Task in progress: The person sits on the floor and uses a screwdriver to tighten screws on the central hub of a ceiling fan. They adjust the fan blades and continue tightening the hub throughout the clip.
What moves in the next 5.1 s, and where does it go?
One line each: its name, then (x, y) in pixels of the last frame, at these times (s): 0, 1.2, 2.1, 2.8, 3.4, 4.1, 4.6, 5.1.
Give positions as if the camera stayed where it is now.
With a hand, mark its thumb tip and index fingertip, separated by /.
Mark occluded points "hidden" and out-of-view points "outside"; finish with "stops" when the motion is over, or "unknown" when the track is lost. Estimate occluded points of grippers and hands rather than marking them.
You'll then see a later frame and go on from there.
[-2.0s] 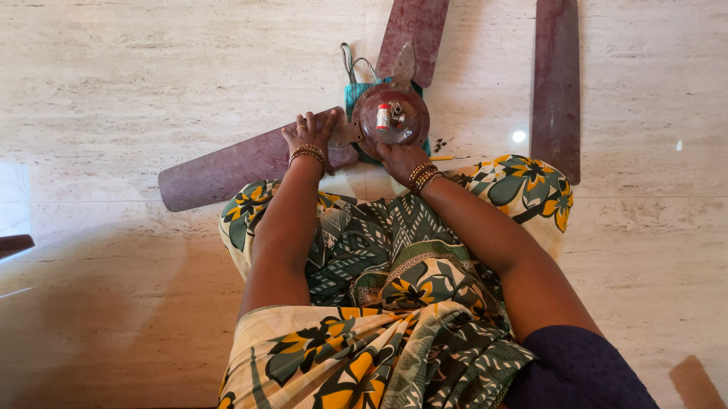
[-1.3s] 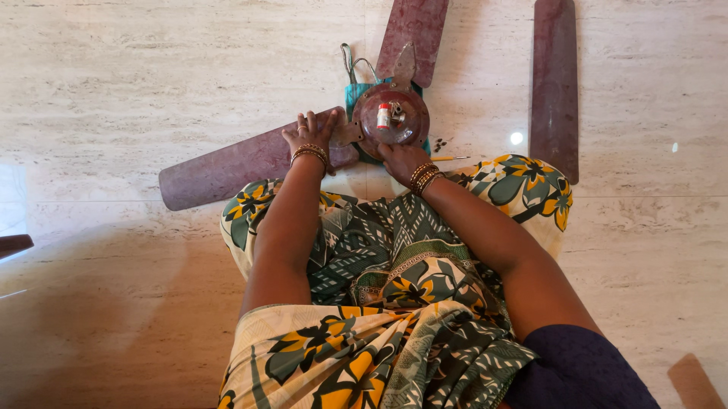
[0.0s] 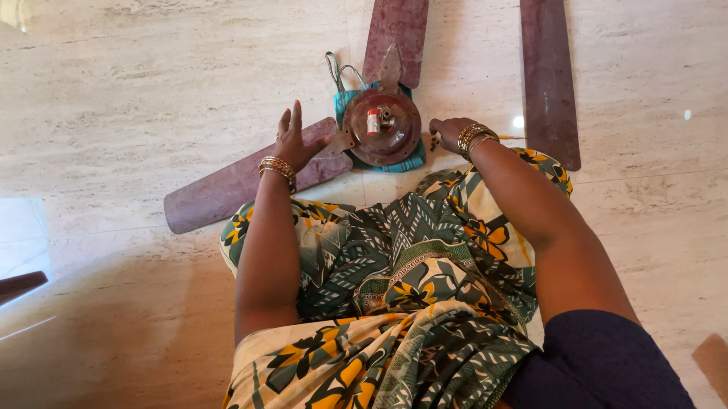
green-handled screwdriver: (491, 137) (461, 129) (390, 176) (464, 111) hidden hidden (451, 151) hidden
small dark screw: (433, 135) (434, 122) (384, 141) hidden hidden hidden hidden hidden
left hand: (330, 142)/(293, 99) (334, 129)/(331, 119) (387, 154)/(381, 139) (364, 142)/(361, 135) (358, 139)/(352, 132) stops
right hand: (443, 141)/(435, 132) (441, 118)/(439, 115) (398, 142)/(397, 139) (452, 103)/(456, 100) (442, 143)/(439, 139) (434, 141)/(434, 139) (438, 130)/(438, 127) (448, 137)/(446, 136)

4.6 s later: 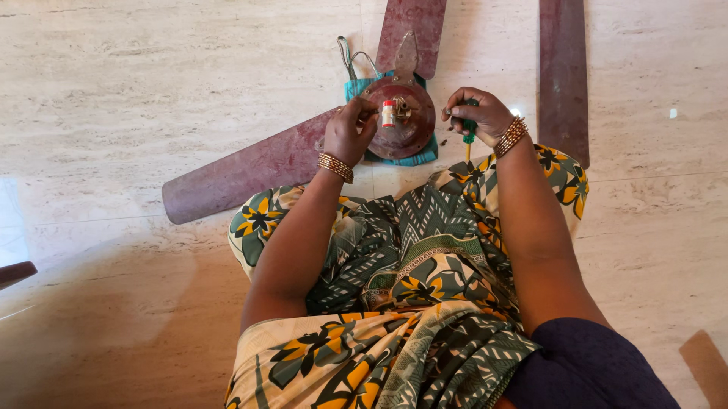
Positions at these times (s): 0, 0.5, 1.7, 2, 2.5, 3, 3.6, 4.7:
green-handled screwdriver: (469, 132) hidden (459, 115) (430, 155) (423, 149) (413, 146) (396, 156) hidden
small dark screw: hidden hidden (383, 104) (382, 106) (363, 104) hidden hidden hidden
left hand: (375, 117)/(371, 110) (375, 116)/(371, 109) (369, 113)/(374, 102) (371, 116)/(376, 105) (352, 114)/(356, 105) (348, 129)/(351, 122) (347, 133)/(349, 125) (359, 126)/(353, 120)
right hand: (454, 110)/(454, 108) (458, 121)/(456, 119) (447, 119)/(447, 116) (424, 129)/(417, 124) (410, 135)/(407, 127) (391, 147)/(386, 142) (382, 153)/(378, 149) (369, 147)/(370, 138)

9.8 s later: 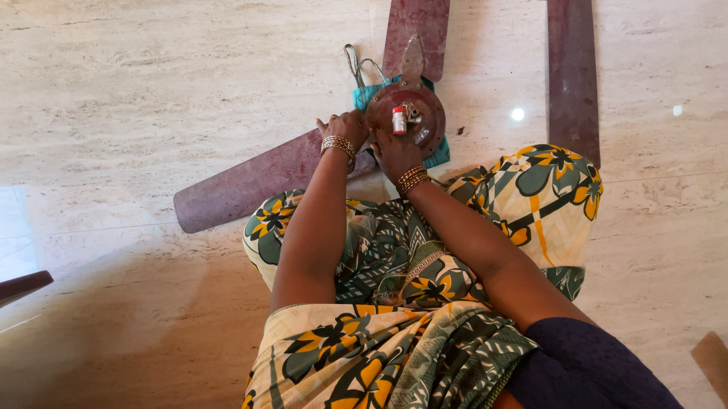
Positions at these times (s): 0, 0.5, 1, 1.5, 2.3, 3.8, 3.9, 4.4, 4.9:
green-handled screwdriver: hidden hidden hidden hidden (394, 142) (377, 139) (377, 139) (375, 140) (370, 147)
left hand: (367, 128)/(361, 125) (363, 128)/(361, 125) (372, 130)/(360, 126) (368, 131)/(361, 125) (345, 136)/(341, 128) (365, 149)/(372, 129) (365, 149)/(373, 130) (354, 158)/(351, 148) (354, 148)/(358, 149)
right hand: (372, 143)/(378, 134) (372, 146)/(376, 136) (373, 147)/(375, 130) (376, 148)/(378, 138) (399, 145)/(395, 129) (368, 147)/(369, 122) (367, 148)/(369, 124) (367, 145)/(374, 121) (364, 155)/(364, 128)

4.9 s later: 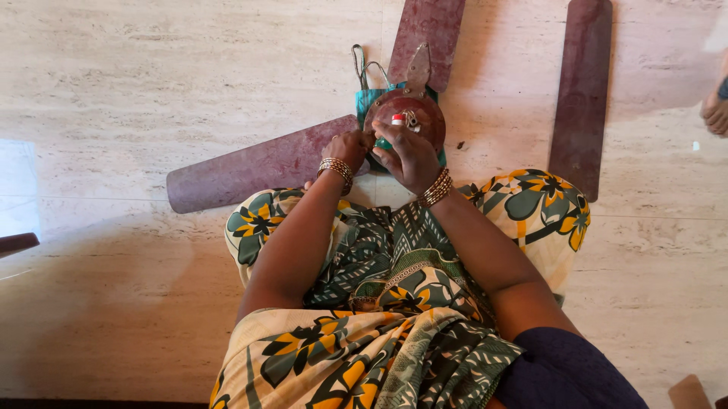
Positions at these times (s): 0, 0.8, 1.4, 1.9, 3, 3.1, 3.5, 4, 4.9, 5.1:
left hand: (365, 144)/(368, 146) (367, 144)/(365, 143) (366, 145)/(365, 142) (369, 147)/(369, 134) (375, 147)/(375, 136) (375, 148)/(374, 135) (376, 153)/(377, 127) (382, 150)/(381, 129) stops
right hand: (377, 151)/(381, 124) (373, 150)/(385, 127) (368, 151)/(380, 122) (365, 154)/(364, 120) (377, 149)/(368, 121) (375, 148)/(369, 118) (367, 145)/(373, 118) (376, 145)/(382, 119) (391, 151)/(367, 129) (390, 149)/(368, 128)

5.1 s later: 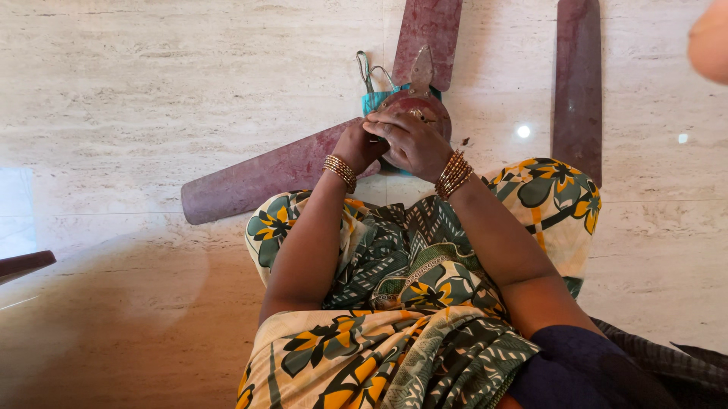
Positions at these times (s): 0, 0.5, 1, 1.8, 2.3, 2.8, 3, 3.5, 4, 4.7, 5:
green-handled screwdriver: hidden (380, 134) (377, 135) (384, 126) (398, 123) (394, 123) (390, 122) (394, 120) (392, 123) (392, 119) (386, 127)
left hand: (386, 144)/(381, 131) (387, 144)/(382, 120) (385, 146)/(383, 127) (390, 133)/(385, 115) (397, 131)/(392, 115) (394, 132)/(389, 116) (392, 134)/(385, 107) (398, 132)/(388, 122) (397, 133)/(385, 118) (398, 135)/(387, 115) (393, 136)/(385, 121)
right hand: (391, 144)/(368, 124) (380, 145)/(376, 122) (384, 142)/(373, 123) (391, 140)/(381, 118) (407, 129)/(400, 108) (400, 137)/(395, 112) (390, 133)/(395, 110) (404, 133)/(392, 102) (408, 130)/(392, 105) (401, 126)/(390, 102) (395, 133)/(385, 110)

